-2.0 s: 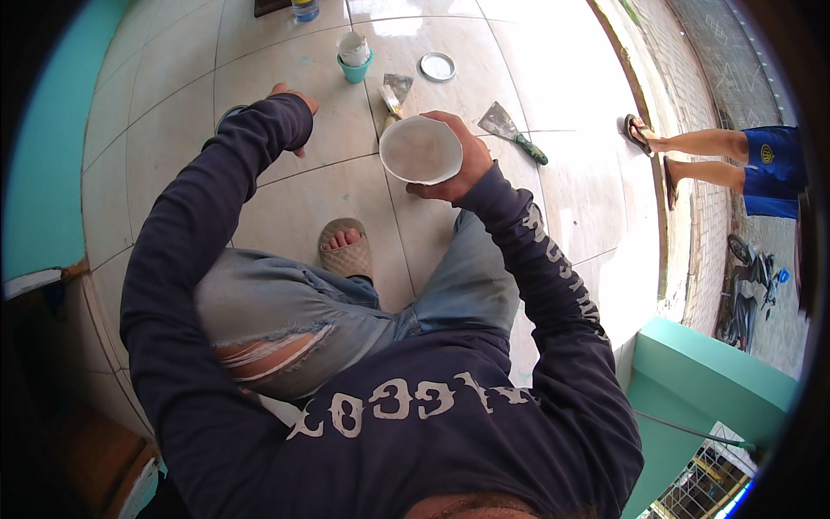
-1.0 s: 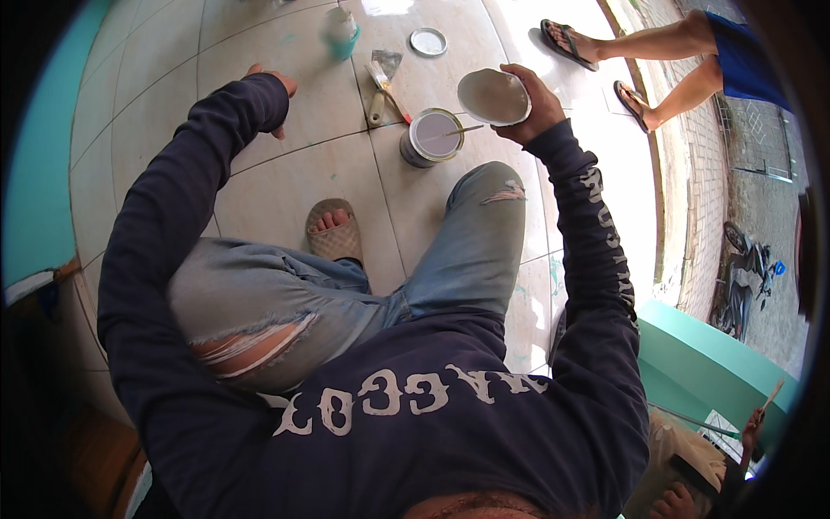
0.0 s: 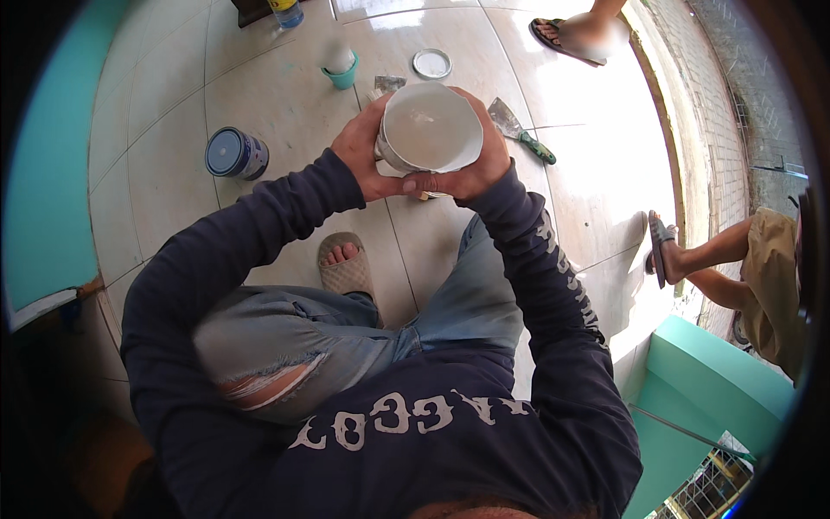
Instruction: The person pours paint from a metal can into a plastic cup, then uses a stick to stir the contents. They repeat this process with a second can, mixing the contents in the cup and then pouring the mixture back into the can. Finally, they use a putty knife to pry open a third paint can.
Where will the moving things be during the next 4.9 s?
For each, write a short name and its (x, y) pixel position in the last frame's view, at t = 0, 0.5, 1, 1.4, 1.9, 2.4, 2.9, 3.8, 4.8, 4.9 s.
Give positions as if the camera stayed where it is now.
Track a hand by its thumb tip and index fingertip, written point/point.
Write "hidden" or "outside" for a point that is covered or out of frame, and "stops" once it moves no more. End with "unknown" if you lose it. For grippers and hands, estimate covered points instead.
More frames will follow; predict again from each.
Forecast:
white cut-off plastic cup: (429, 130) (376, 114) (367, 102) (365, 100) (379, 109) (429, 140) (457, 140) (468, 140) (458, 146) (458, 146)
open metal can of grey paint: (437, 171) (437, 171) (438, 171) (442, 163) (498, 130) (530, 95) (553, 84) (559, 85) (557, 68) (546, 61)
thin stirring stick: (462, 165) (462, 165) (462, 165) (465, 156) (528, 104) (561, 32) (546, 15) (527, 9) outside outside
left hand: (412, 183)/(403, 95) (379, 153)/(357, 86) (364, 138)/(345, 78) (360, 137)/(340, 73) (367, 151)/(353, 85) (415, 190)/(408, 108) (441, 200)/(438, 107) (455, 211)/(451, 108) unknown
right hand: (409, 185)/(437, 90) (437, 200)/(481, 156) (413, 197)/(467, 153) (419, 179)/(470, 145) (472, 166)/(531, 90) (531, 145)/(541, 44) (557, 125)/(540, 38) (557, 137)/(535, 43) (546, 115)/(496, 6) (544, 96)/(482, 2)

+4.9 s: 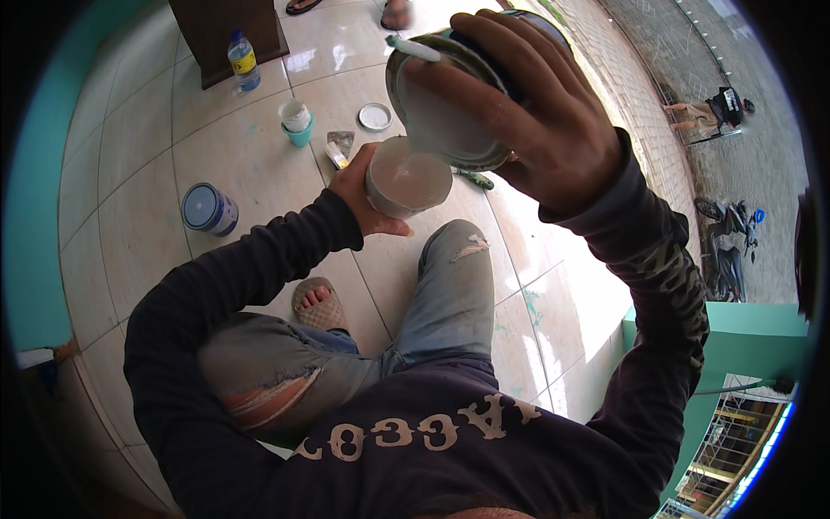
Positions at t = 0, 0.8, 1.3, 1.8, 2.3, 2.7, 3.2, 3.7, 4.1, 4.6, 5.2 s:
white cut-off plastic cup: (409, 178) (409, 177) (427, 168) (434, 161) (423, 158) (410, 166) (386, 175) (388, 173) (392, 170) (403, 160) (402, 152)
open metal can of grey paint: (463, 93) (476, 83) (500, 77) (517, 66) (494, 68) (474, 76) (422, 77) (435, 72) (443, 71) (462, 59) (449, 63)
thin stirring stick: (414, 48) (441, 30) outside outside outside outside (383, 15) (402, 13) (430, 6) outside outside
left hand: (408, 233)/(394, 149) (407, 233)/(394, 149) (420, 229)/(407, 148) (425, 222)/(410, 140) (416, 222)/(399, 141) (405, 227)/(388, 145) (389, 231)/(369, 149) (389, 228)/(371, 147) (393, 230)/(374, 143) (400, 221)/(382, 143) (397, 214)/(375, 135)
right hand: (464, 116)/(422, 64) (479, 92)/(439, 50) (509, 116)/(486, 14) (527, 100)/outside (507, 104)/outside (486, 97)/(443, 23) (426, 53)/(362, 32) (437, 60)/(385, 29) (454, 78)/(401, 20) (489, 91)/outside (464, 84)/outside

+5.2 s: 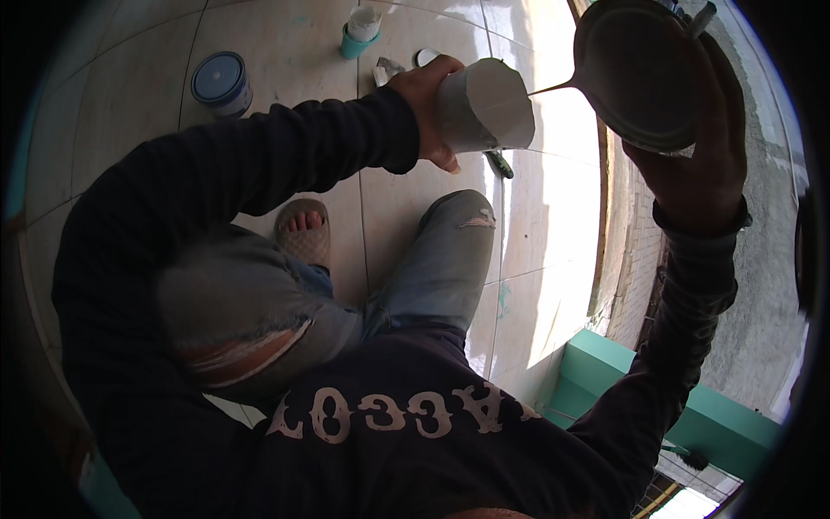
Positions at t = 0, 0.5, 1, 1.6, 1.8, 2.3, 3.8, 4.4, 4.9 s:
white cut-off plastic cup: (485, 106) (485, 103) (480, 101) (460, 99) (457, 106) (470, 114) outside (405, 66) (348, 141)
open metal can of grey paint: (639, 74) (635, 72) (631, 64) (618, 68) (593, 91) (572, 94) (444, 149) (456, 144) (456, 144)
thin stirring stick: (700, 19) (691, 13) (680, 8) (625, 10) (606, 28) (589, 47) (463, 145) (473, 139) (469, 147)
left hand: (452, 165)/(463, 77) (454, 165)/(463, 75) (448, 160)/(457, 73) (443, 163)/(449, 66) (444, 162)/(449, 72) (444, 153)/(451, 81) (423, 48)/(435, 2) (436, 122)/(419, 59) (385, 171)/(338, 119)
right hand: (619, 91)/(679, 25) (624, 101)/(672, 25) (620, 94)/(663, 14) (584, 119)/(627, 16) (564, 140)/(604, 45) (551, 138)/(585, 57) (414, 168)/(470, 140) (476, 145)/(477, 142) (477, 141)/(471, 143)

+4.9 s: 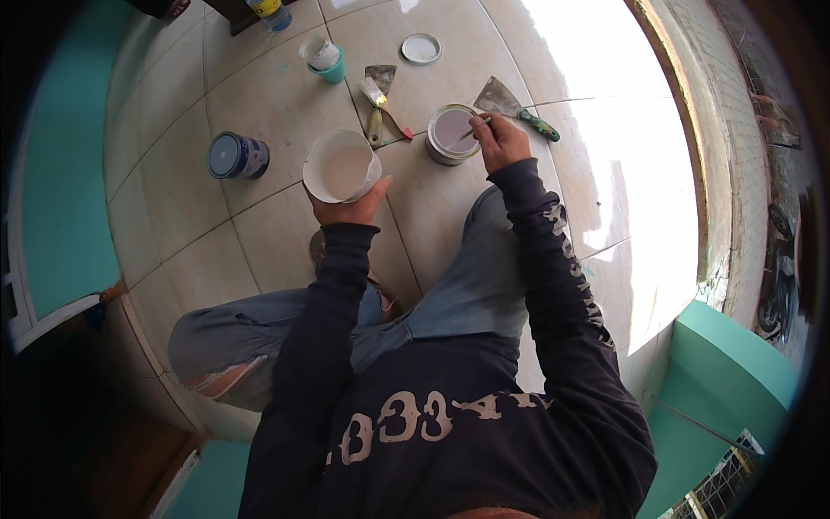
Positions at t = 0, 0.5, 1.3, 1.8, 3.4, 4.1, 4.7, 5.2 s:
white cut-off plastic cup: (342, 167) (388, 160) (389, 154) (386, 159) (390, 152) (385, 154) stops
thin stirring stick: (475, 127) (425, 158) (373, 148) (344, 143) (358, 162) (350, 165) (366, 140) (364, 151)
left hand: (390, 182)/(327, 151) (422, 177)/(357, 148) (425, 172)/(366, 146) (426, 173)/(363, 147) (424, 166)/(366, 141) (418, 166)/(356, 145) (412, 168)/(343, 148) (415, 170)/(346, 148)
right hand: (478, 118)/(479, 121) (462, 145)/(461, 138) (372, 179)/(376, 165) (360, 160)/(362, 146) (372, 150)/(370, 136) (364, 144)/(364, 133) (374, 135)/(379, 124) (373, 140)/(378, 126)

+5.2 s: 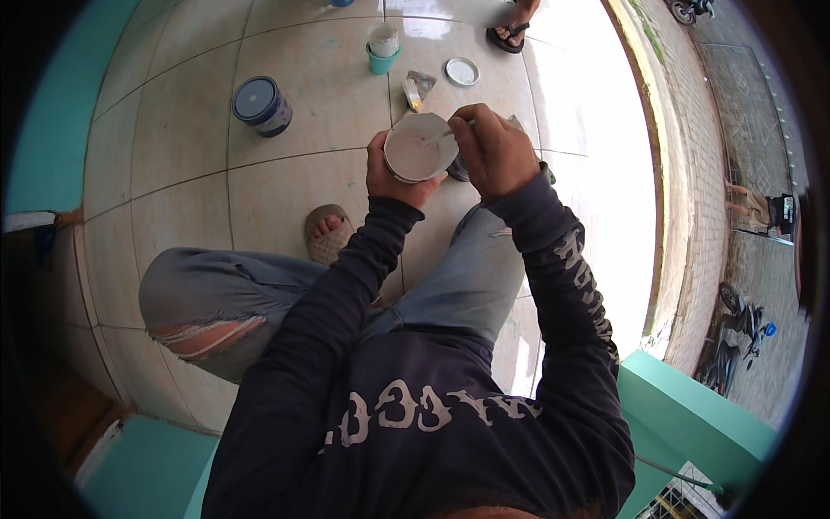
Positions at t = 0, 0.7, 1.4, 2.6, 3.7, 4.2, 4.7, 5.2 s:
thin stirring stick: (441, 135) (446, 140) hidden (421, 136) (416, 138) (411, 159) (430, 162) (426, 146)
left hand: (446, 172)/(391, 131) (444, 168)/(390, 129) (431, 169)/(381, 132) (439, 171)/(387, 131) (418, 159)/(370, 124) (421, 160)/(368, 123) (423, 162)/(374, 128) (421, 163)/(373, 130)
right hand: (453, 128)/(458, 119) (458, 134)/(466, 128) (445, 140)/(453, 130) (427, 142)/(431, 128) (443, 155)/(448, 143) (438, 163)/(439, 153) (444, 155)/(447, 145) (449, 149)/(449, 138)

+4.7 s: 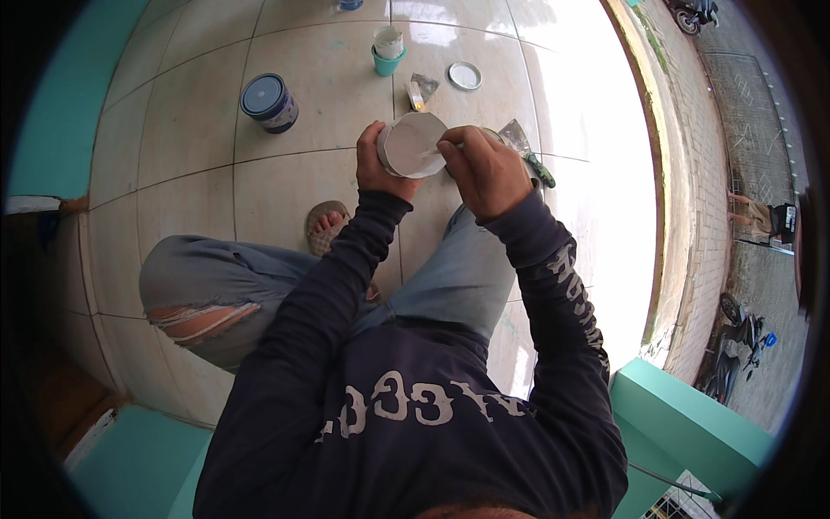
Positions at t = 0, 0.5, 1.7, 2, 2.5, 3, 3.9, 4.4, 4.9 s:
white cut-off plastic cup: (412, 145) (410, 144) (398, 145) (400, 146) (406, 149) (403, 149) (440, 137) stops
thin stirring stick: (429, 153) (426, 138) (480, 152) (464, 151) (429, 160) (431, 140) (543, 160) (521, 173) (521, 173)
left hand: (425, 160)/(378, 125) (423, 161)/(378, 127) (410, 158)/(367, 123) (404, 150)/(368, 123) (420, 163)/(373, 126) (417, 165)/(372, 129) (427, 154)/(422, 114) (420, 141)/(435, 108) (415, 135)/(441, 104)
right hand: (443, 147)/(446, 138) (447, 140)/(448, 131) (520, 169)/(519, 158) (482, 165)/(485, 156) (445, 155)/(447, 146) (447, 152)/(448, 142) (582, 179)/(571, 174) (538, 185)/(535, 181) (535, 188)/(533, 184)

